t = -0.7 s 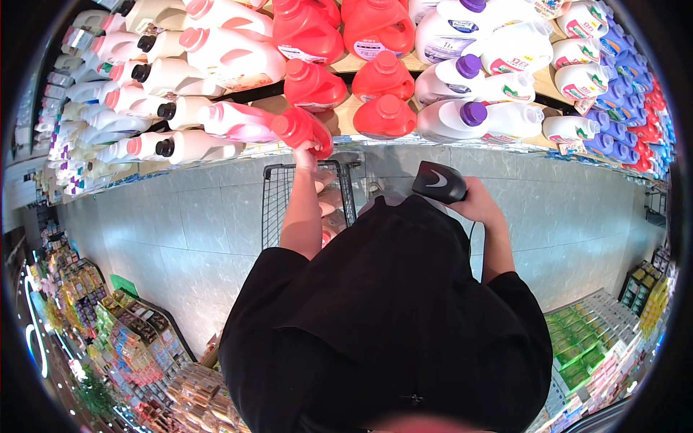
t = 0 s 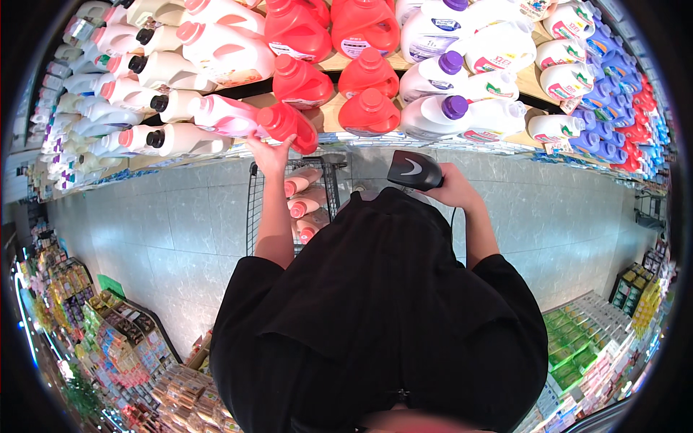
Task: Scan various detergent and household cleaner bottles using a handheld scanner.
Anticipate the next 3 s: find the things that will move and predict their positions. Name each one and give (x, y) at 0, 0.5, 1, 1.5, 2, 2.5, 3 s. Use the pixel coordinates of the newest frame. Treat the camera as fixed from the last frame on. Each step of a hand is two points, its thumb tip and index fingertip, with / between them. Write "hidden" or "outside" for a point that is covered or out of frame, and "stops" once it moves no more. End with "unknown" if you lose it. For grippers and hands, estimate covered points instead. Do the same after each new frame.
red detergent bottle: (289, 127) (290, 127) (293, 127) (296, 122) (299, 117) stops
black handheld barcode scanner: (416, 171) (407, 167) stops
left hand: (292, 135)/(256, 129) (295, 134)/(276, 110) (299, 128)/(272, 111) (303, 119)/(272, 109) (309, 111)/(271, 109) (310, 104)/(269, 112) (312, 112)/(269, 105)
right hand: (419, 193)/(416, 177) (411, 190)/(407, 174) stops

